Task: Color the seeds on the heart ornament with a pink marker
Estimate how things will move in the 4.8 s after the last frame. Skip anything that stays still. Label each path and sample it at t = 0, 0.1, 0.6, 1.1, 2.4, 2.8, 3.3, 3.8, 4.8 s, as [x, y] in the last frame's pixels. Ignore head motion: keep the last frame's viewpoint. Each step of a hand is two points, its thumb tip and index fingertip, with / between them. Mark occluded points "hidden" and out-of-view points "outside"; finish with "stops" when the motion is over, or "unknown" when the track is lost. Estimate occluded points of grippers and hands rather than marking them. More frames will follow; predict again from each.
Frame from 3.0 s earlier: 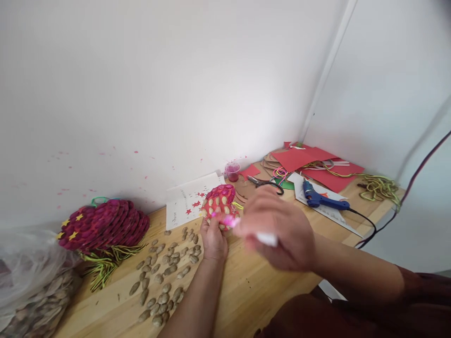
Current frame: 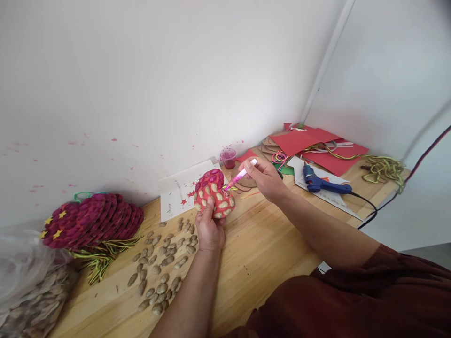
pink and white marker: [240, 175] [240, 175] [242, 176] [243, 178] [242, 184] [242, 183] [241, 186] [239, 190] [239, 190]
left hand: [213, 195]/[213, 195] [214, 196]/[213, 196] [214, 196]/[214, 196] [216, 195]/[212, 193] [221, 197]/[214, 191] stops
right hand: [245, 159]/[241, 171] [244, 161]/[240, 171] [244, 163]/[241, 173] [242, 169]/[241, 178] [237, 182]/[238, 187] [237, 182]/[238, 187] [236, 184]/[238, 189] [233, 190]/[236, 193] [233, 191]/[236, 194]

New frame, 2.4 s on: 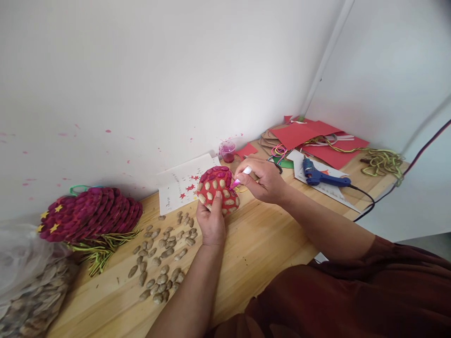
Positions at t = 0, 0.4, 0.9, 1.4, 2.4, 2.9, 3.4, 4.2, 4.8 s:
right hand: [236, 174]/[238, 179] [236, 174]/[238, 179] [236, 177]/[237, 182] [232, 183]/[235, 186] [232, 184]/[236, 187] [235, 178]/[238, 183] [235, 179]/[238, 184] [234, 182]/[236, 185] [233, 183]/[236, 187]

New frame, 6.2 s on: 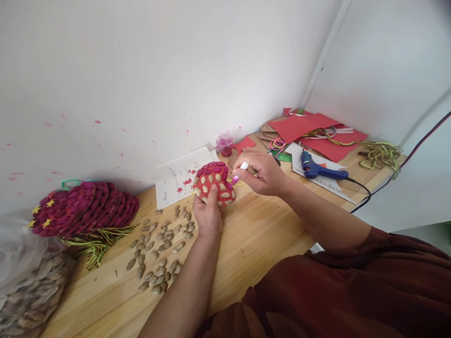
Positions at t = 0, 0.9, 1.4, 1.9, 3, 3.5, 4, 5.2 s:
right hand: [234, 171]/[237, 176] [231, 175]/[235, 179] [233, 173]/[236, 177] [234, 169]/[237, 175] [240, 154]/[239, 165] stops

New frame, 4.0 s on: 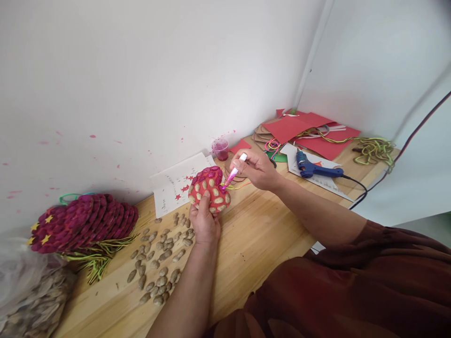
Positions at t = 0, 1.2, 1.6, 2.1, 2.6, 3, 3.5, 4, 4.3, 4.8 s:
pink and white marker: [235, 171] [235, 171] [234, 172] [236, 168] [233, 184] [234, 181] [235, 171] stops

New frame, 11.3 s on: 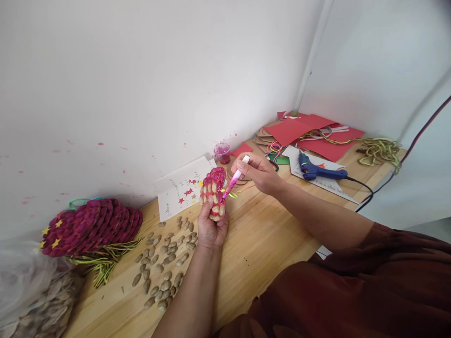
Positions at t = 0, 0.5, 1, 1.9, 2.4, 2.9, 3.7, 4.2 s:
red heart ornament with seeds: [214, 193] [215, 194] [212, 192] [209, 193] stops
pink and white marker: [236, 177] [238, 173] [236, 172] [226, 141] [222, 147] [231, 142] [233, 176] [233, 180]
left hand: [213, 196]/[212, 200] [215, 194]/[213, 199] [201, 190]/[211, 188] [202, 190]/[209, 197] [210, 192]/[210, 194] [207, 190]/[211, 192] stops
right hand: [237, 161]/[237, 172] [238, 160]/[237, 172] [236, 158]/[236, 168] [223, 136]/[225, 142] [218, 145]/[222, 149] [226, 132]/[229, 141] [228, 171]/[231, 177] [227, 177]/[231, 183]

